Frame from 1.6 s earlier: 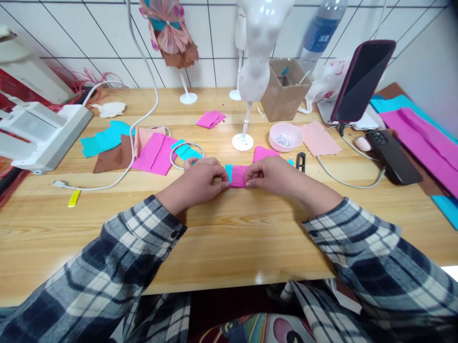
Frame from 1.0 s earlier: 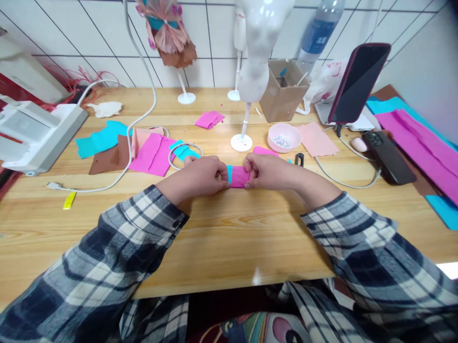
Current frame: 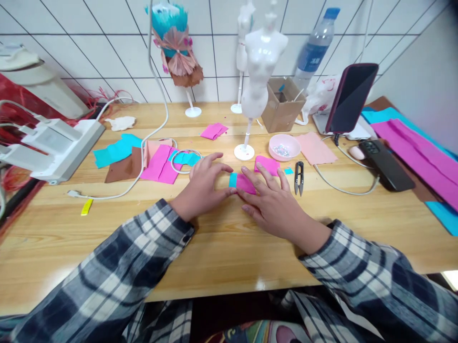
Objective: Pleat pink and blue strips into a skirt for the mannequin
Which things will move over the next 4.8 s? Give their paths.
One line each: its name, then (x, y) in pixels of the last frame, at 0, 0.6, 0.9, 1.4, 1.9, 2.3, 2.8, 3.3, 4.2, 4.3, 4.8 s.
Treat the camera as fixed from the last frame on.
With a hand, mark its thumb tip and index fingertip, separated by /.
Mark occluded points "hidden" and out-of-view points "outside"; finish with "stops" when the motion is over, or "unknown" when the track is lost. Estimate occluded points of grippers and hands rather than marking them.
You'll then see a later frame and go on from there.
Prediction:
pink and blue layered paper strip: (243, 183) (244, 183) (245, 183) (245, 186) (244, 187) (242, 186) (241, 188) (241, 188) (241, 190) (242, 190) (248, 202)
left hand: (235, 189)/(231, 173) (239, 214)/(242, 191) (238, 213)/(240, 191) (237, 202)/(238, 196) (238, 199)/(236, 197) (236, 195)/(236, 197) (238, 197)/(235, 193) (235, 196)/(236, 194) (233, 197)/(233, 199) (234, 197)/(232, 199) (224, 173)/(225, 168)
right hand: (245, 205)/(236, 191) (252, 213)/(243, 187) (255, 210)/(245, 192) (255, 198)/(249, 175) (250, 195)/(244, 183) (249, 197)/(246, 188) (250, 194)/(251, 196) (253, 194)/(254, 195) (253, 197)/(252, 197) (255, 195)/(254, 197) (260, 187)/(256, 190)

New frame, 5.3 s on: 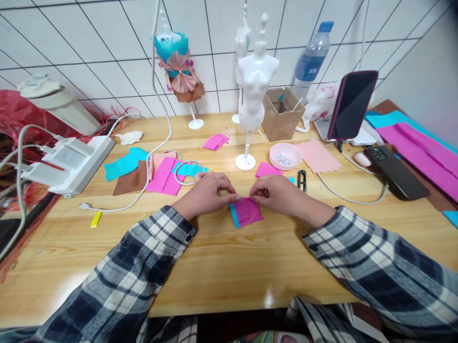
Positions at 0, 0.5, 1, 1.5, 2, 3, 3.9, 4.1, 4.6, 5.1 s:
pink and blue layered paper strip: (246, 212) (247, 212) (244, 212) (245, 213) (245, 215) (246, 214) (243, 208) (243, 206) (236, 198) (237, 199)
left hand: (240, 198)/(235, 199) (234, 202)/(234, 201) (231, 202)/(231, 204) (229, 202)/(228, 209) (229, 212)/(230, 215) (227, 212)/(231, 216) (236, 196)/(232, 199) (236, 193)/(233, 191) (229, 192)/(226, 189) (226, 191)/(226, 190)
right hand: (255, 196)/(253, 200) (256, 196)/(254, 200) (254, 200)/(253, 202) (265, 203)/(262, 207) (257, 211)/(238, 199) (276, 209)/(252, 201) (253, 195)/(251, 195) (254, 195)/(252, 195) (250, 191)/(245, 180) (243, 187)/(241, 190)

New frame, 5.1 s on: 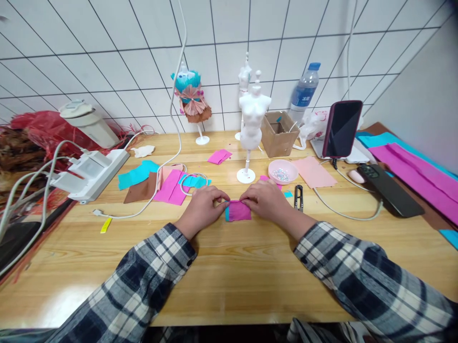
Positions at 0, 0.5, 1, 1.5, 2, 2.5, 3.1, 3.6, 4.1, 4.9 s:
thin white tape roll: (194, 184) (194, 184) (193, 183) (191, 172) (182, 182) (202, 182) (232, 191) (232, 194) (229, 198) (187, 182)
left hand: (228, 203)/(228, 201) (228, 201)/(227, 202) (188, 191)/(191, 192) (191, 182)/(193, 181) (193, 186)/(189, 193) (209, 195)/(210, 174) (244, 209)/(249, 206) (242, 210)/(246, 210) (239, 210)/(243, 210) (200, 188)/(198, 176)
right hand: (244, 200)/(242, 202) (246, 198)/(241, 197) (263, 190)/(257, 188) (261, 191)/(255, 190) (255, 196)/(247, 194) (253, 195)/(245, 186) (250, 200)/(246, 196) (251, 201)/(252, 202) (248, 205)/(245, 206) (249, 203)/(249, 206)

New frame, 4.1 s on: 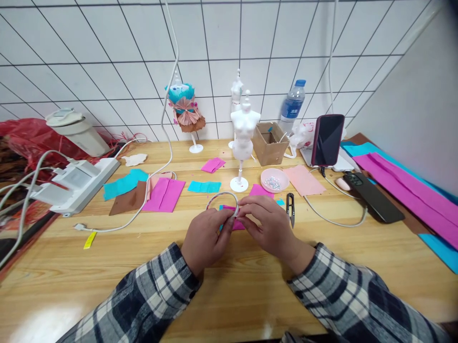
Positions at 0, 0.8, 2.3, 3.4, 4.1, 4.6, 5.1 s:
thin white tape roll: (223, 209) (180, 192) stops
small piece of white tape: hidden (241, 212) (234, 223) (231, 224) (234, 219) (229, 227) (230, 227)
left hand: (232, 220)/(236, 220) (193, 198)/(192, 186) (234, 224)/(235, 227) (231, 224)/(231, 228) (229, 225)/(231, 228) (228, 228)/(230, 232) (229, 229)/(232, 233)
right hand: (241, 216)/(238, 217) (242, 213)/(242, 217) (239, 222)/(237, 224) (232, 225)/(230, 223) (237, 216)/(242, 220) (269, 136)/(273, 132) (281, 131)/(279, 123)

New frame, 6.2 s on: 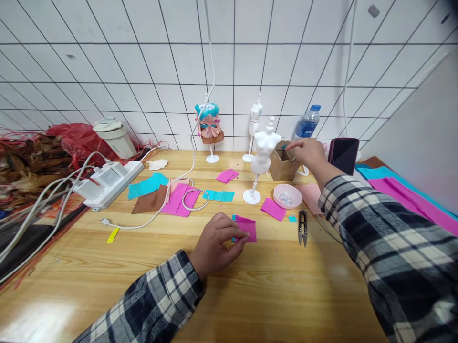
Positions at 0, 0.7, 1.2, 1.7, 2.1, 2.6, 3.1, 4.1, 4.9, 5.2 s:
pink and blue layered paper strip: (245, 228) (245, 228) (245, 228) (245, 228) (245, 228) (245, 228) (245, 228) (248, 230) (248, 240) (246, 246)
left hand: (244, 236)/(249, 240) (246, 238)/(250, 241) (244, 236)/(250, 236) (247, 237)/(250, 238) (247, 237)/(251, 238) (246, 234)/(247, 238) (245, 234)/(246, 239) (249, 222)/(249, 212) (254, 229)/(258, 230) (252, 232)/(256, 234)
right hand: (294, 147)/(287, 148) (295, 143)/(290, 137) (261, 231)/(254, 226) (254, 234)/(253, 235) (251, 233)/(250, 232) (254, 232)/(251, 231) (252, 233)/(248, 233) (264, 225)/(259, 223) (268, 226)/(263, 227) (266, 230)/(260, 233)

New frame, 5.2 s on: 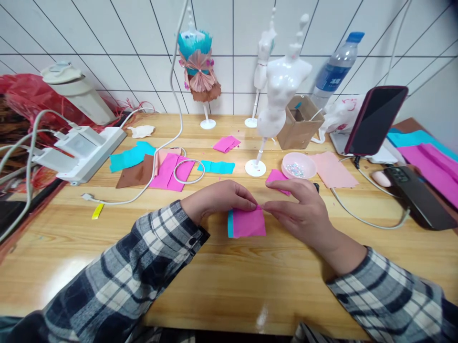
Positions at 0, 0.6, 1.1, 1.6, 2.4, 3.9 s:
right hand: (271, 206)/(263, 209) (269, 207)/(261, 208) (271, 207)/(262, 207) (271, 206)/(262, 207) (269, 201)/(263, 199) (264, 208)/(261, 208)

